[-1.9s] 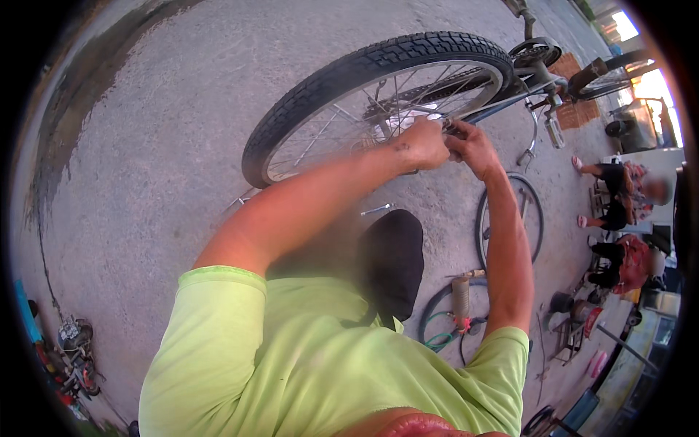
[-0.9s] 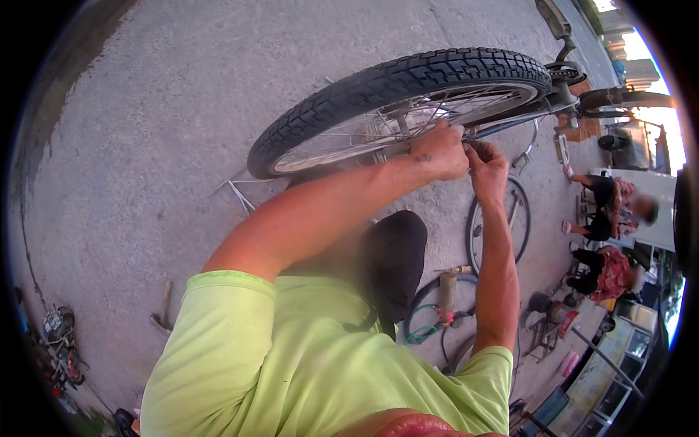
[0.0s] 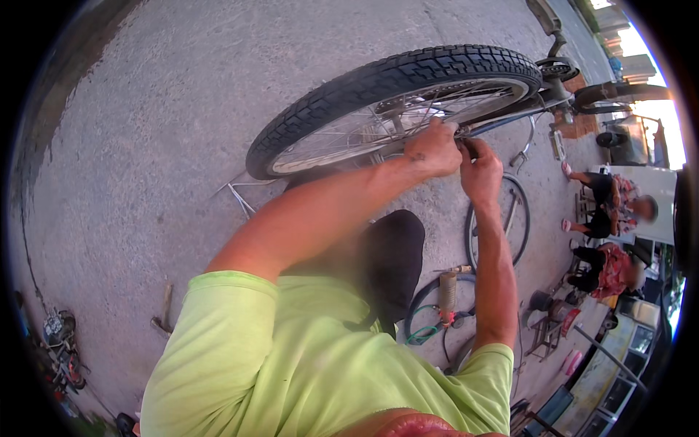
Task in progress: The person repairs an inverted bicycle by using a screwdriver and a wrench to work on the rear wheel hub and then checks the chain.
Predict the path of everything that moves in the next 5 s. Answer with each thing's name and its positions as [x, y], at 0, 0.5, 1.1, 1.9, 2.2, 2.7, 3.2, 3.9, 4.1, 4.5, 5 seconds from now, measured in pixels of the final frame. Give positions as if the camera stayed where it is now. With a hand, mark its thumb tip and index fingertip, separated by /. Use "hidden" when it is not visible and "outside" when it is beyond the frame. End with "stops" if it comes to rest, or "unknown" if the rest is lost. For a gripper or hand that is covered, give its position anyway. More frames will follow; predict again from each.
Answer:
left hand: [455, 150]/[451, 134] [456, 152]/[447, 134] [460, 159]/[448, 135] [460, 160]/[450, 133] [459, 158]/[451, 133] [460, 153]/[451, 132] [451, 150]/[440, 145] [455, 134]/[445, 130] [446, 130]/[438, 126] [446, 132]/[432, 120] [439, 129]/[428, 120]
right hand: [463, 147]/[465, 141] [460, 145]/[466, 142] [462, 144]/[460, 133] [465, 143]/[469, 137] [461, 144]/[460, 142] [462, 141]/[456, 143] [457, 135]/[450, 139] [450, 131]/[445, 131] [448, 130]/[446, 125] stops

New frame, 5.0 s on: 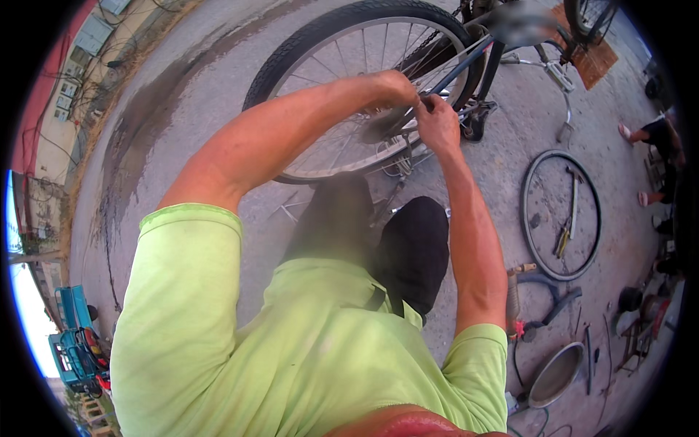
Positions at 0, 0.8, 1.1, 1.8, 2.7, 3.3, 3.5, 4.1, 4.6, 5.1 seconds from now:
left hand: [412, 105]/[405, 103] [409, 110]/[415, 103] stops
right hand: [414, 101]/[419, 100] [422, 103]/[417, 113] [426, 109]/[428, 108] [436, 103]/[433, 117] [438, 103]/[438, 114] [441, 103]/[440, 117] [445, 105]/[434, 115] [442, 103]/[436, 116] stops

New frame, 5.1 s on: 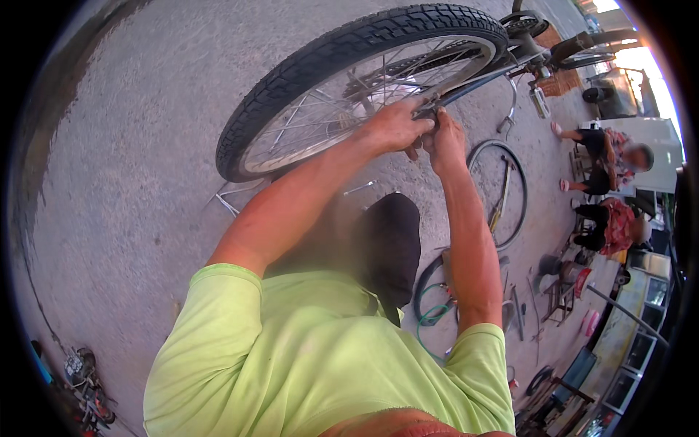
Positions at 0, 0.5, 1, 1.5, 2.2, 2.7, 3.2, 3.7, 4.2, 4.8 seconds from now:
yellow-handled screwdriver: hidden hidden hidden hidden hidden [384, 222] [384, 222] [381, 228] [433, 220] [436, 172]
small silver wrench: [358, 189] [358, 189] [358, 189] [358, 189] [358, 189] [358, 189] [358, 189] [354, 186] [357, 192] [372, 171]
left hand: [432, 126]/[425, 102] [432, 124]/[420, 97] [432, 124]/[420, 99] [433, 124]/[424, 100] [433, 124]/[425, 104] [424, 132]/[417, 107] [357, 192]/[356, 188] [341, 193]/[342, 188] [346, 198]/[345, 193] [345, 208]/[344, 207]
right hand: [440, 109]/[427, 117] [439, 108]/[426, 116] [439, 108]/[426, 115] [439, 108]/[424, 115] [440, 108]/[424, 113] [432, 124]/[420, 131] [409, 204]/[409, 211] [372, 242]/[382, 241] [430, 231]/[428, 230] [451, 190]/[446, 183]

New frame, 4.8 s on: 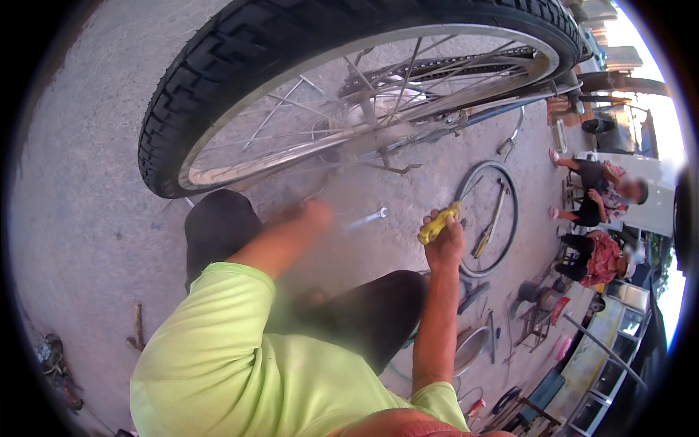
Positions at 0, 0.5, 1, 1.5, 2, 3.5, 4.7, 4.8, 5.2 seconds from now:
yellow-handled screwdriver: [449, 214] [446, 203] [443, 204] [438, 206] [477, 246] [503, 239] [548, 262] [547, 260] [578, 270]
small silver wrench: [360, 188] [406, 155] [418, 122] [442, 100] [443, 89] [424, 97] [434, 104] [434, 110] [428, 111]
left hand: [324, 218]/[324, 216] [414, 186]/[413, 177] [432, 120]/[430, 108] [440, 110]/[426, 109] [446, 102]/[430, 105] [446, 118]/[419, 125] [452, 115]/[432, 110] [450, 117]/[433, 111] [449, 110]/[436, 107]
right hand: [450, 220]/[444, 210] [424, 202]/[413, 194] [417, 198]/[408, 190] [410, 197]/[402, 190] [440, 225]/[439, 211] [462, 227]/[468, 212] [470, 219]/[467, 207] [477, 218]/[462, 211] [479, 221]/[494, 204]

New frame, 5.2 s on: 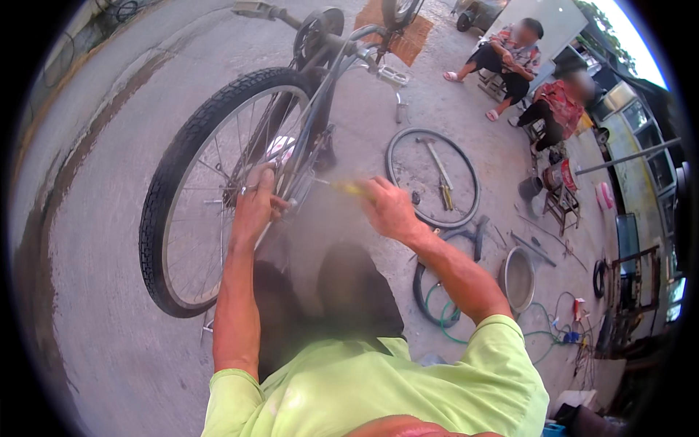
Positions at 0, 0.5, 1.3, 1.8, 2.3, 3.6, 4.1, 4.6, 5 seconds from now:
right hand: [358, 200]/[360, 180] [348, 204]/[352, 198] [351, 194]/[357, 180] [349, 197]/[354, 185] [345, 197]/[351, 198] [345, 196]/[351, 200] [346, 192]/[350, 197] [358, 194]/[355, 183] [370, 185]/[366, 178]

